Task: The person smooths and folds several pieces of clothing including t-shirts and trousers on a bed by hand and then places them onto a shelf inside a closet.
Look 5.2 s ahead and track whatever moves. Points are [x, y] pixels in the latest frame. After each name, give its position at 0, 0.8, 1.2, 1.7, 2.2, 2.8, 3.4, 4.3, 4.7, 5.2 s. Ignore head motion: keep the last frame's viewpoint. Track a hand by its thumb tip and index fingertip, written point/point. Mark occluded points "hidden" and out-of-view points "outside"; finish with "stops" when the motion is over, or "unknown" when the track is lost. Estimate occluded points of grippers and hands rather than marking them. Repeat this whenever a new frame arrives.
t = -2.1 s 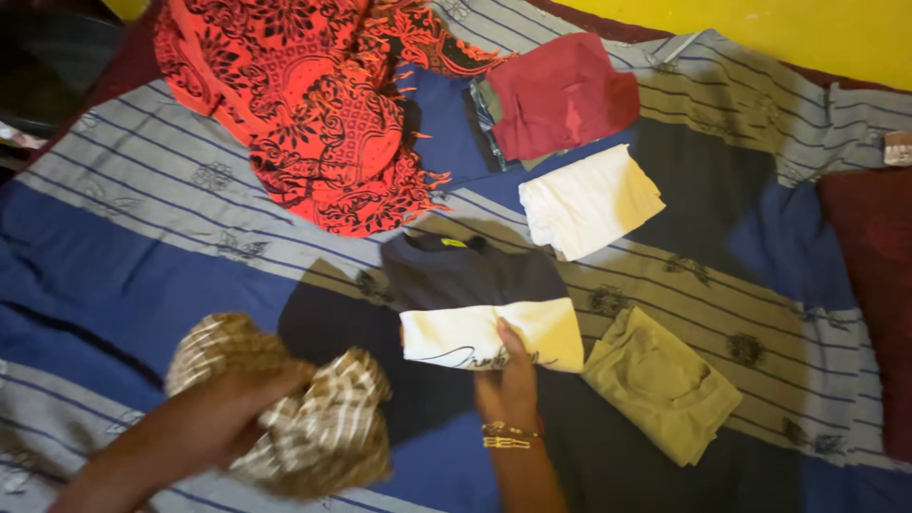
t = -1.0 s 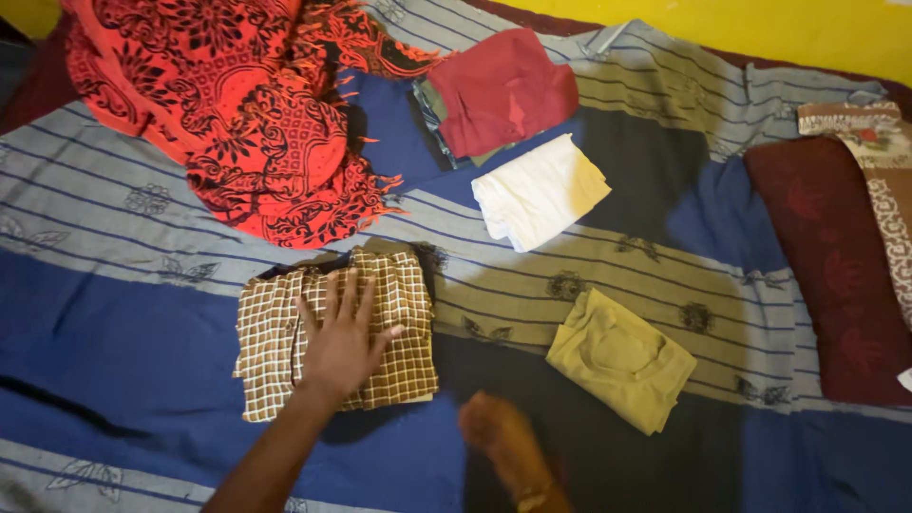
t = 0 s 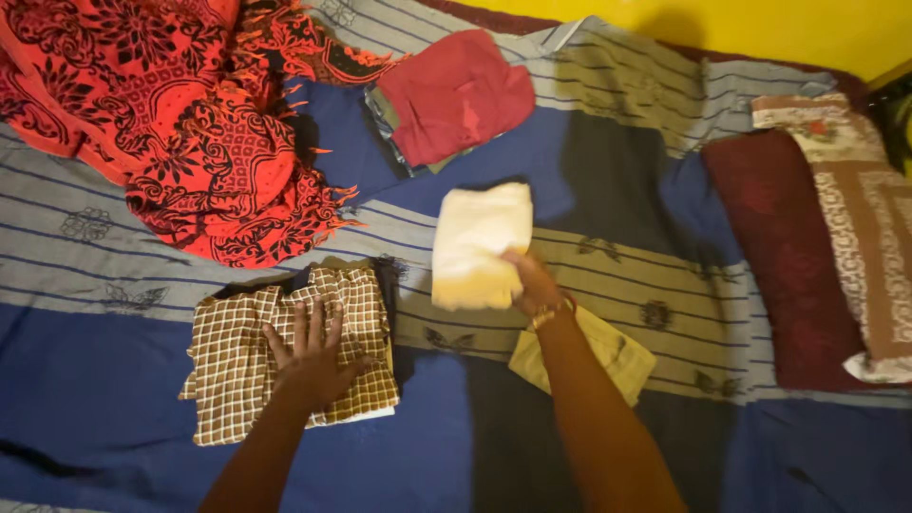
folded white garment: [480, 245] [609, 398] [598, 361] [517, 348] stops
red t-shirt: [455, 95] [455, 95] [455, 95] [455, 95] [462, 80] [482, 101] [689, 232] [642, 402] [602, 376] [588, 348]
left hand: [377, 350]/[344, 294] [585, 397]/[571, 353] [574, 368]/[543, 319] [395, 261]/[372, 187] [402, 245]/[396, 172] [398, 246]/[394, 174] [496, 254]/[477, 220] [568, 376]/[604, 365] [549, 383]/[551, 358] [461, 321]/[464, 263]
right hand: [501, 250]/[497, 247] [628, 377]/[617, 353] [613, 349]/[632, 325] [503, 173]/[536, 140] [464, 73]/[526, 72] [476, 96]/[473, 89] [711, 206]/[686, 175] [708, 440]/[733, 403] [645, 397]/[693, 374] [566, 279]/[581, 260]

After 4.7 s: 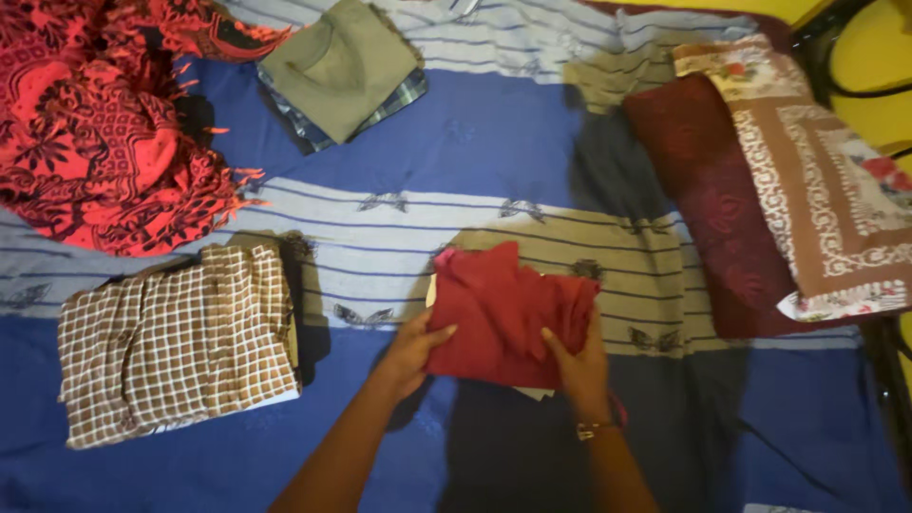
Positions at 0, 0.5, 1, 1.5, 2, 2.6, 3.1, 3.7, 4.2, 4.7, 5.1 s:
red t-shirt: [506, 319] [469, 277] stops
olive green t-shirt: [339, 68] [339, 68] [359, 71] [454, 121] [449, 161] [449, 161] [449, 161] [449, 161] [459, 156] [488, 159] [520, 312]
blue and green plaid garment: [302, 125] [302, 125] [302, 125] [302, 125] [344, 79] [330, 111] [224, 274] [189, 338] [183, 326] stops
left hand: [451, 330]/[456, 308] [370, 285]/[365, 227] [395, 255]/[361, 217] [375, 269]/[363, 230] [366, 270]/[360, 237] [373, 249]/[354, 225] [115, 298]/[127, 275] [99, 338]/[31, 330] [268, 296]/[234, 251] [279, 303]/[246, 257] [283, 304]/[252, 257]
right hand: [547, 333]/[592, 306] [449, 224]/[467, 205] [374, 72]/[387, 91] [444, 126]/[475, 118] [354, 86]/[366, 100] [336, 110]/[332, 106] [276, 260]/[282, 242] [255, 344]/[280, 324] [482, 189]/[475, 192] [504, 171]/[511, 153] [514, 342]/[527, 325]

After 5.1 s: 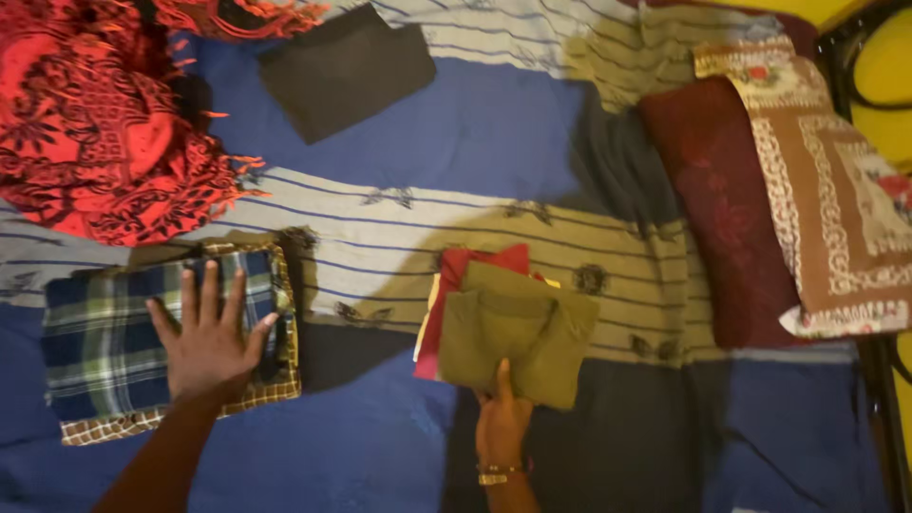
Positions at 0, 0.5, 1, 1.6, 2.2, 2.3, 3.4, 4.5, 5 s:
brown and white checked shirt: [150, 420] [150, 420] [150, 420] [150, 420] [150, 420] [150, 420] [150, 420] [130, 490] hidden
olive green t-shirt: [516, 333] [532, 306] [532, 306] [532, 306] hidden hidden hidden hidden hidden
blue and green plaid garment: [157, 333] [157, 333] [157, 333] [157, 333] [157, 333] [157, 333] [157, 333] [49, 414] hidden
folded black garment: [346, 73] [346, 73] [346, 73] [384, 83] [542, 280] [526, 303] [478, 313] [478, 313] hidden
left hand: [269, 319]/[237, 268] [382, 326]/[347, 253] [354, 278]/[330, 194] [360, 285]/[340, 206] [468, 271]/[476, 253] [478, 280]/[470, 257] [79, 379]/[42, 370] outside outside
right hand: [508, 367]/[522, 347] [433, 366]/[413, 383] [393, 141]/[381, 148] [383, 77]/[396, 67] [543, 319]/[563, 276] [558, 352]/[561, 319] [348, 349]/[339, 352] [74, 403]/[154, 351] unknown

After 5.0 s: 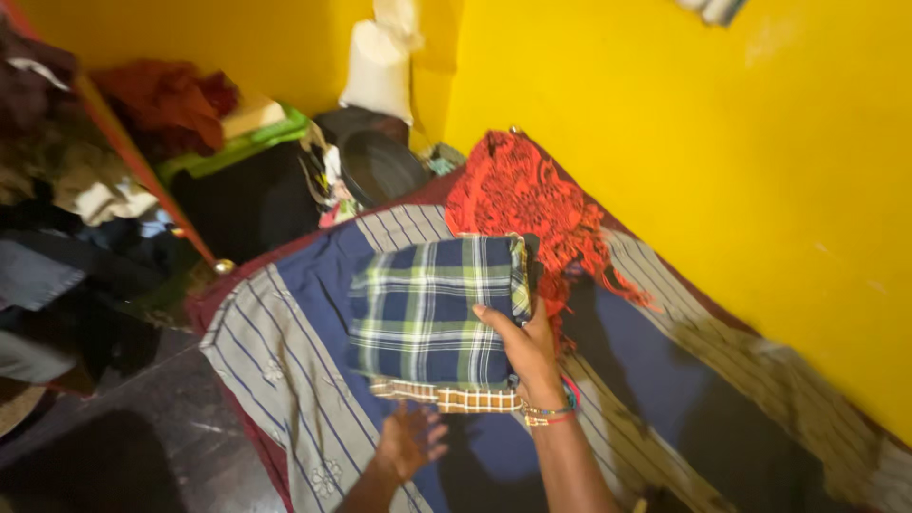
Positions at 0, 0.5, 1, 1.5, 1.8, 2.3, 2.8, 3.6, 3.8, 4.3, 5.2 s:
brown and white checked shirt: [445, 398] [309, 422] [47, 403] outside outside outside outside outside outside outside outside
blue and green plaid garment: [437, 312] [306, 330] [19, 313] outside outside outside outside outside outside outside outside
left hand: [400, 394]/[431, 399] [174, 331]/[242, 311] outside outside outside outside outside outside outside outside outside
right hand: [483, 310]/[502, 282] [370, 310]/[366, 310] [89, 267]/[97, 271] outside outside outside outside outside outside outside [4, 138]/[11, 67]

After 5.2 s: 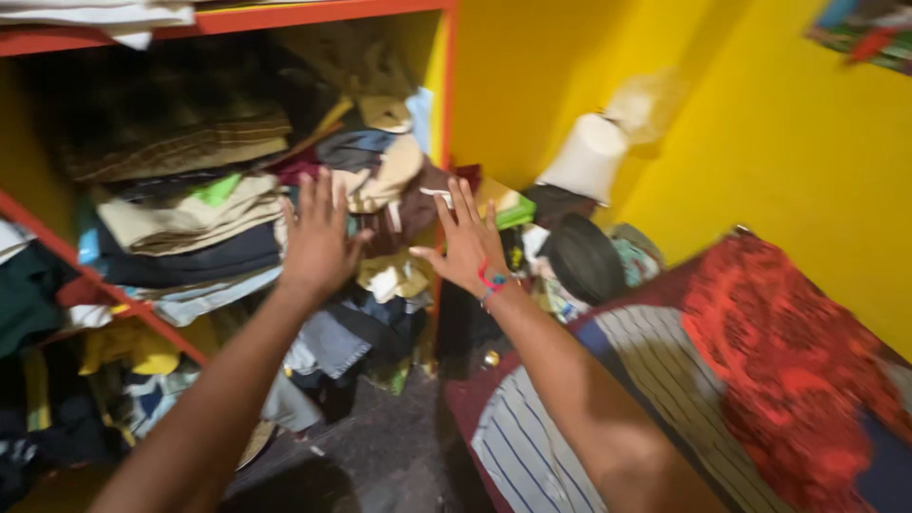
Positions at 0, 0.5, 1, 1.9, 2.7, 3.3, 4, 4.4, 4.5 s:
left hand: [368, 231]/[339, 176] [741, 496]/[756, 426] outside outside outside outside outside outside outside
right hand: [415, 253]/[441, 192] [726, 512]/[778, 466] outside outside outside outside outside outside outside

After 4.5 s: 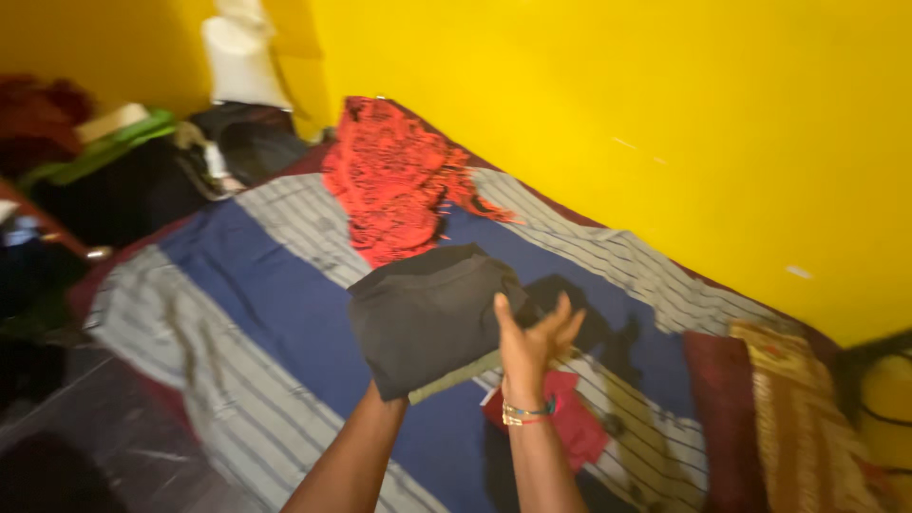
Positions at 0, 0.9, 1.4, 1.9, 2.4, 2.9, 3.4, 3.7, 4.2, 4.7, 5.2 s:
olive green t-shirt: [456, 378] outside outside outside outside outside outside outside outside hidden hidden
folded black garment: [435, 316] outside outside outside outside outside outside outside outside outside hidden
left hand: [394, 305]/[423, 293] outside outside outside outside outside outside outside outside [66, 250]/[52, 203] [320, 320]/[329, 281]
right hand: [507, 297]/[561, 293] [16, 317]/[12, 291] outside outside outside outside outside outside outside [143, 250]/[183, 234] [377, 356]/[411, 346]

